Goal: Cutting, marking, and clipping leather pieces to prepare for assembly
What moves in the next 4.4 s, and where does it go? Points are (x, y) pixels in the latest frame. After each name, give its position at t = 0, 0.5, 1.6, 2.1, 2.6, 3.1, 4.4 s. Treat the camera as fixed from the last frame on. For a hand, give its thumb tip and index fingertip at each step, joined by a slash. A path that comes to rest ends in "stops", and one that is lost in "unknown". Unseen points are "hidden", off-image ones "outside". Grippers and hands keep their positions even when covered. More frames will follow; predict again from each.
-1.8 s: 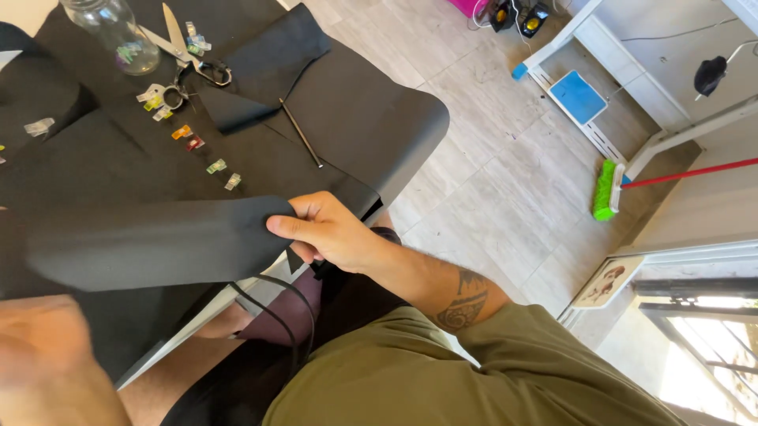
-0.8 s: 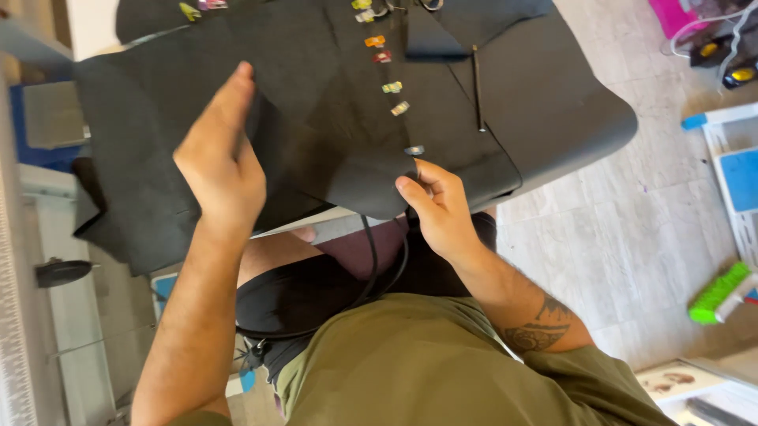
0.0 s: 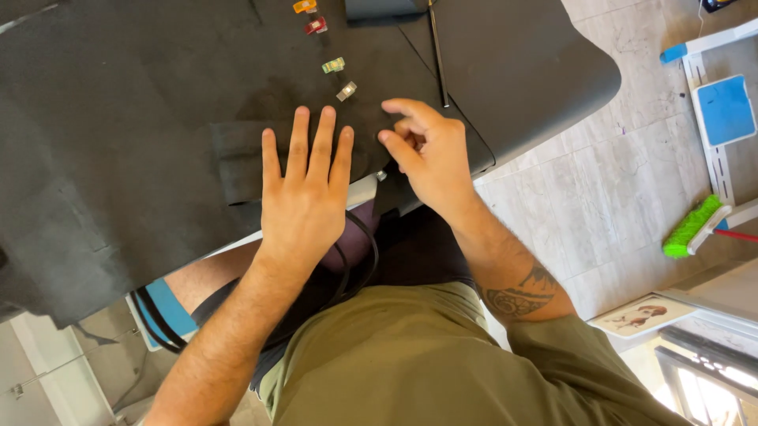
black leather strip with rounded ends: (251, 160) (268, 155) (271, 221) (266, 251) (279, 249) (282, 249) (289, 255)
left hand: (336, 160)/(347, 126) (368, 165)/(353, 127) (222, 193)/(217, 202) (213, 234)/(212, 232) (246, 251)/(230, 240) (244, 250)/(233, 243) (229, 262)/(229, 242)
right hand: (384, 130)/(383, 105) (371, 143)/(378, 103) (308, 212)/(339, 223) (301, 214)/(314, 239) (318, 213)/(313, 228) (320, 216)/(319, 225) (319, 226)/(339, 221)

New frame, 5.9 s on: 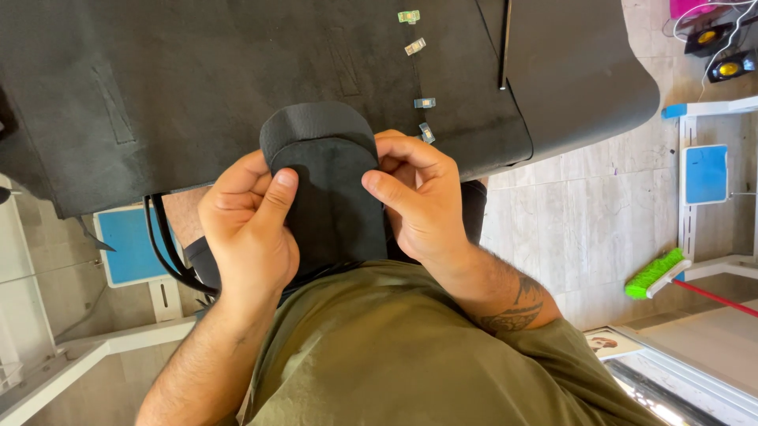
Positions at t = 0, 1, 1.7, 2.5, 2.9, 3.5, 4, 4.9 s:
black leather strip with rounded ends: (326, 189) (250, 122) (446, 101) (465, 104) (492, 103) (487, 97) (488, 100) (477, 84)
black pencil with white end: (506, 40) (506, 40) (506, 40) (584, 59) (490, 163) stops
left hand: (287, 169)/(287, 150) (288, 63)/(280, 74) (490, 78)/(490, 75) (487, 85)/(498, 75) (488, 110)/(502, 86) (481, 131)/(501, 83) (486, 132)/(504, 84) (485, 118)/(506, 92)
right hand: (357, 177)/(365, 154) (328, 159)/(340, 135) (539, 114)/(549, 106) (623, 51)/(622, 49) (522, 166)/(519, 163) (521, 165)/(516, 167) (522, 164)/(517, 167) (525, 161)/(519, 167)

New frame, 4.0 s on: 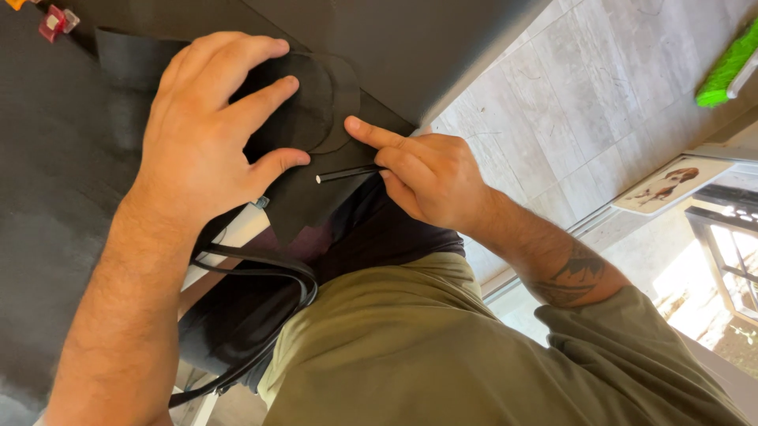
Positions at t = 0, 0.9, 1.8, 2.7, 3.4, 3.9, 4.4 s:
black leather strip with rounded ends: (290, 116) (264, 103) (168, 87) (181, 79) stops
black pencil with white end: (365, 170) (365, 172) (421, 128) (372, 71) (383, 67) (395, 61) (394, 57)
left hand: (317, 155)/(290, 88) (308, 133)/(305, 92) (313, 131)/(303, 87) (305, 118)/(300, 81) (309, 122)/(301, 83) (317, 123)/(302, 85) (280, 136)/(299, 84)
right hand: (391, 161)/(387, 169) (393, 155)/(389, 166) (420, 126)/(414, 126) (330, 52)/(335, 49) (343, 51)/(346, 46) (355, 49)/(350, 34) (352, 44)/(348, 31)

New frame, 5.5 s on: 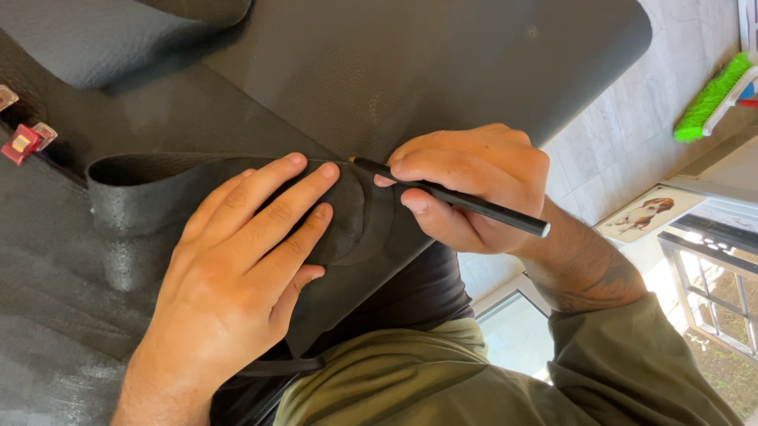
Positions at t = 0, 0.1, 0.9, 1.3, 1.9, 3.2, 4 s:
black pencil with white end: (452, 196) (451, 195) (453, 195) (444, 192) (439, 190) (449, 195) (410, 139)
left hand: (328, 249)/(321, 218) (327, 250)/(322, 218) (306, 238)/(334, 216) (301, 248)/(348, 206) (314, 243)/(350, 204) (318, 242)/(350, 205) (309, 242)/(354, 209)
right hand: (412, 189)/(403, 167) (412, 189)/(403, 167) (412, 189)/(401, 168) (401, 189)/(393, 171) (397, 184)/(391, 169) (404, 187)/(399, 173) (357, 164)/(370, 155)

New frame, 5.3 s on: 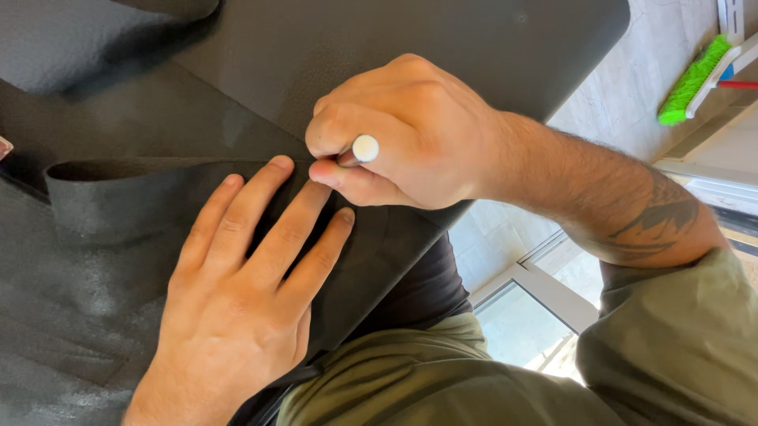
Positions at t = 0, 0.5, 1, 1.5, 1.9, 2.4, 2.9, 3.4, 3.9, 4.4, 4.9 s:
black leather strip with rounded ends: (172, 219) (169, 218) (171, 218) (167, 219) (166, 222) (163, 226) (159, 225) (165, 218) (111, 264) outside (96, 327)
black pencil with white end: (351, 155) (350, 179) (377, 224) (377, 215) (374, 256) (381, 295) (364, 327) (635, 186) outside (651, 350) (579, 302)
left hand: (296, 253)/(343, 219) (298, 251)/(346, 212) (296, 247)/(342, 209) (298, 252)/(344, 211) (303, 249)/(341, 209) (304, 246)/(337, 217) (303, 252)/(337, 219) (286, 266)/(339, 221) (290, 298)/(335, 240) unknown
right hand: (316, 166)/(340, 153) (317, 178)/(349, 167) (339, 220)/(357, 202) (342, 219)/(361, 202) (341, 249)/(349, 230) (341, 286)/(364, 261) (325, 313)/(348, 284) (593, 208)/(550, 183) (664, 326)/(606, 264) (598, 269)/(559, 243) (548, 249)/(536, 242)

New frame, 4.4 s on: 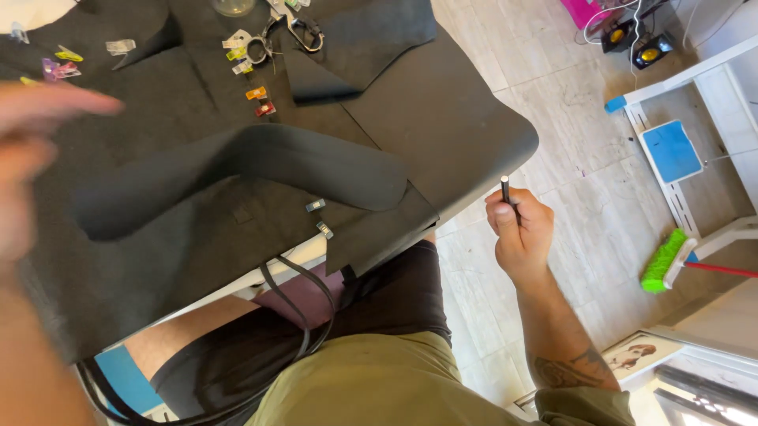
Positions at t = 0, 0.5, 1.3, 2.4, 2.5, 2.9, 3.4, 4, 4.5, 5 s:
black leather strip with rounded ends: (243, 154) (237, 207) outside outside outside (165, 408) (88, 382) (166, 317) (207, 283) (103, 271)
black pencil with white end: (507, 199) (500, 233) (375, 191) (358, 165) stops
large black leather panel with clips: (160, 243) (160, 243) (160, 243) (60, 248) (40, 256) (26, 251) (7, 225) (105, 159) (133, 164) (10, 179)
blue-handled scissors: hidden hidden hidden (187, 108) (187, 108) (187, 108) (184, 102) (205, 95) (454, 112) (301, 313)
left hand: (98, 164)/(156, 118) (366, 266)/(359, 208) outside outside/(124, 420) outside/(116, 423) (81, 424)/(156, 376) (41, 361)/(97, 307) (162, 276)/(175, 228) (160, 289)/(193, 259) (93, 313)/(54, 359)
right hand: (501, 202)/(490, 205) (493, 232)/(487, 232) (394, 192)/(387, 180) (164, 134)/(163, 92) (129, 136)/(126, 98) (114, 175)/(92, 183) (223, 125)/(203, 87) (237, 90)/(214, 78) (423, 146)/(418, 105) (289, 338)/(266, 300)

